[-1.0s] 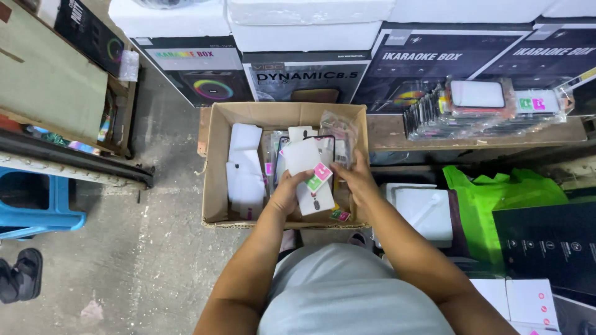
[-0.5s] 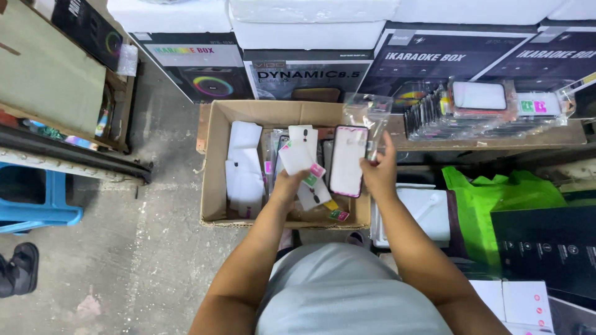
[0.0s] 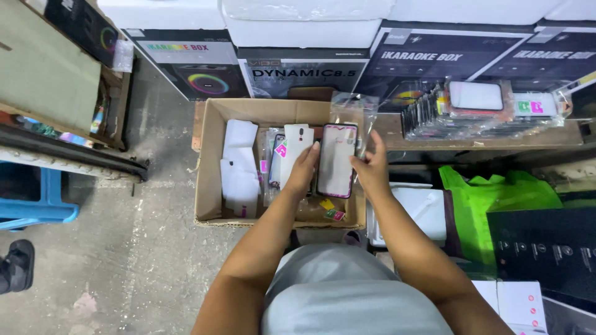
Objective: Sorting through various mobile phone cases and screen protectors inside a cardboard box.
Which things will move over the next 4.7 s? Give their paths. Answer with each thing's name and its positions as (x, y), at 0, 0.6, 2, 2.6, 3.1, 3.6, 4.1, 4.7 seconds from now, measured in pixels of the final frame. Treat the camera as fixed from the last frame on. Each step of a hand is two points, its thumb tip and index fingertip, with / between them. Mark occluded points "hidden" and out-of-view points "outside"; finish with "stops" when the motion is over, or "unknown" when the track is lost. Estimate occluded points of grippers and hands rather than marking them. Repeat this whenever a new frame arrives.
dark-rimmed phone case in clear bag: (337, 160) (247, 170) (260, 170) (255, 170) (259, 166) (234, 164) (208, 151) (205, 154)
white screen protector with pink and green tabs: (311, 156) (329, 156) stops
left hand: (317, 146)/(325, 147) (245, 168)/(244, 160) (256, 167)/(256, 160) (253, 172)/(251, 161) (255, 165)/(253, 159) (231, 165)/(226, 159) (205, 153)/(197, 147) (202, 156)/(196, 149)
right hand: (350, 158)/(373, 131) (281, 183)/(281, 152) (308, 166)/(304, 151) (287, 183)/(280, 167) (294, 178)/(289, 152) (275, 191)/(260, 175) (255, 175)/(250, 160) (276, 137)/(273, 131)

